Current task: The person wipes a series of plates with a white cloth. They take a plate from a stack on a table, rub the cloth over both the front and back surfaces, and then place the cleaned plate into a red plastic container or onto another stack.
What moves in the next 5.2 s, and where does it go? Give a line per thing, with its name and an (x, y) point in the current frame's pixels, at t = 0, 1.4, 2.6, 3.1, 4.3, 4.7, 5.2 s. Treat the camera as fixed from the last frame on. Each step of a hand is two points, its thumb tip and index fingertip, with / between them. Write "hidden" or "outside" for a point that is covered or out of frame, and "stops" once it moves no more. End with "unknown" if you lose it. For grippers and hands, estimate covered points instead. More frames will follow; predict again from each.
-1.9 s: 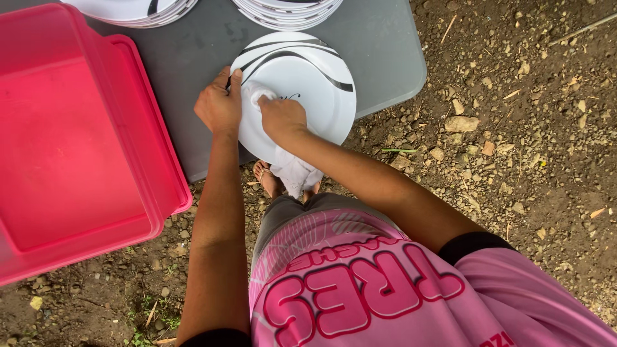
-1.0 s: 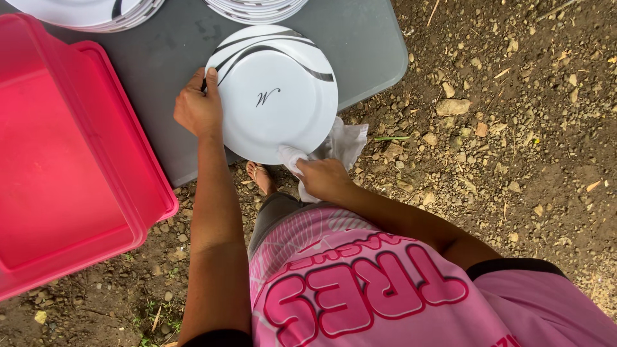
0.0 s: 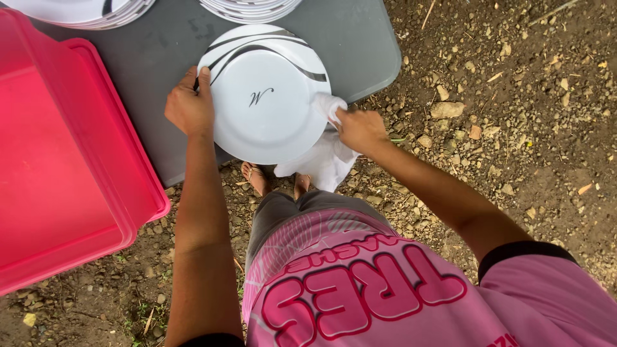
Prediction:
white plate with black stripes and monogram: (264, 93) (263, 96) (264, 93) (265, 92) (230, 87) (238, 91) (237, 92)
white cloth: (324, 149) (300, 162) (318, 165) (322, 164) (298, 112) (242, 141) (283, 154)
left hand: (208, 68)/(196, 69) (205, 67)/(193, 70) (205, 68)/(191, 70) (202, 72)/(193, 74) (179, 85)/(163, 89) (188, 88)/(168, 87) (187, 90)/(164, 86)
right hand: (338, 128)/(341, 122) (319, 167)/(319, 162) (313, 145)/(314, 144) (325, 149)/(325, 147) (275, 79)/(274, 65) (250, 157)/(248, 142) (302, 142)/(290, 134)

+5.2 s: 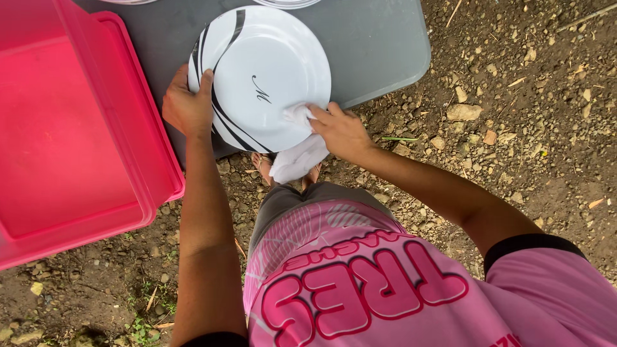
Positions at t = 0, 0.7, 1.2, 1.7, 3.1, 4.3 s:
white plate with black stripes and monogram: (259, 79) (245, 70) (252, 78) (256, 80) (254, 78) (251, 54)
white cloth: (301, 147) (299, 126) (313, 117) (241, 137) (343, 134) (279, 92)
left hand: (210, 74)/(187, 69) (240, 130)/(216, 140) (195, 63)/(185, 74) (199, 66)/(184, 68) (192, 66)/(170, 63) (197, 104)/(215, 104)
right hand: (321, 135)/(309, 127) (322, 108)/(307, 100) (318, 97)/(309, 89) (261, 149)/(253, 141) (375, 114)/(371, 107) (219, 111)/(212, 90)

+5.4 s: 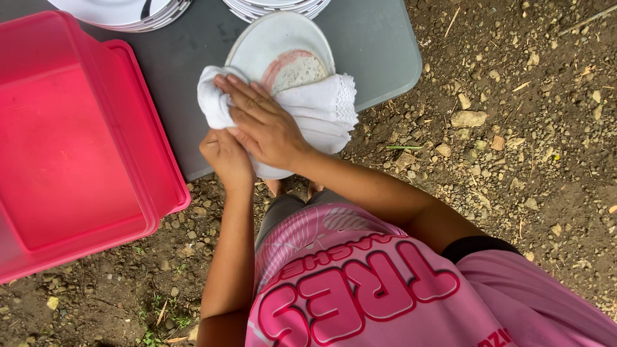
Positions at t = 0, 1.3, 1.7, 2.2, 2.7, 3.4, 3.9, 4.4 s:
white plate with black stripes and monogram: (280, 89) (291, 129) (190, 50) (231, 71) (254, 74) (193, 38) (239, 85) (285, 113)
white cloth: (294, 108) (281, 74) (336, 117) (238, 88) (303, 95) (292, 131) (310, 33) (277, 56)
left hand: (217, 116)/(243, 128) (278, 145)/(269, 158) (134, 154)/(158, 133) (168, 143)/(197, 121) (185, 141)/(220, 157) (126, 134)/(136, 98) (128, 131)/(143, 108) (201, 136)/(217, 174)
right hand: (239, 113)/(237, 96) (278, 47)/(299, 64) outside/(347, 14) (251, 101)/(236, 73) (261, 84)/(234, 63) (257, 157)/(241, 144) (336, 60)/(317, 21) (307, 69)/(281, 37)

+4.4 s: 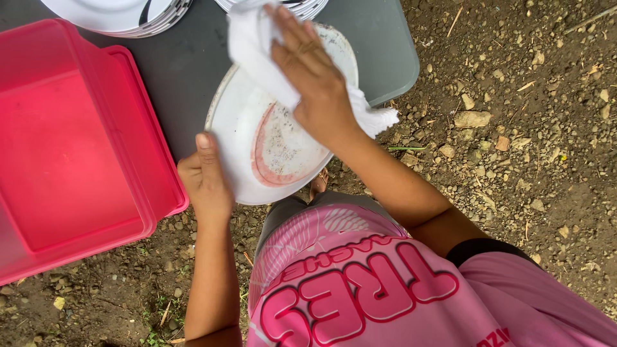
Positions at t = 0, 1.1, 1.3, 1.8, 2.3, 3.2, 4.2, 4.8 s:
white plate with black stripes and monogram: (281, 118) outside outside outside stops
white cloth: (270, 63) (448, 129) (462, 133) (491, 143) (494, 143) (546, 150) (299, 123) (298, 118)
white plate with black stripes and monogram: hidden outside outside outside outside (291, 111) (286, 109) (286, 109)
left hand: (199, 143)/(217, 180) outside outside outside outside (231, 109)/(211, 105) (220, 123)/(222, 121) (222, 124)/(222, 120)
right hand: (301, 74)/(273, 44) (470, 130)/(476, 109) (488, 137)/(493, 118) (518, 151)/(524, 131) (517, 152)/(527, 131) (586, 129)/outside (244, 124)/(225, 103) (253, 115)/(227, 110)

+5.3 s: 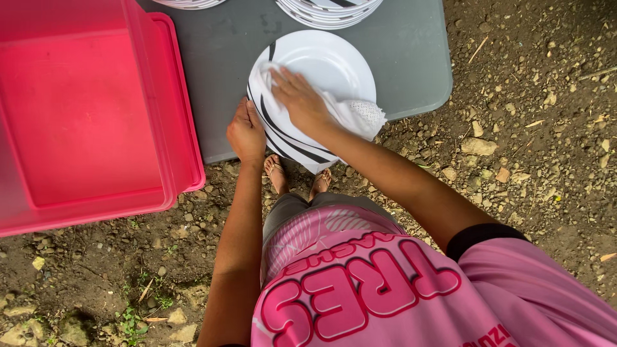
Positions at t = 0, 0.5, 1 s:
left hand: (249, 101)/(247, 99) (265, 104)/(247, 94) (274, 112)/(245, 86)
right hand: (295, 99)/(273, 86) (299, 89)/(281, 66) (285, 106)/(269, 87)

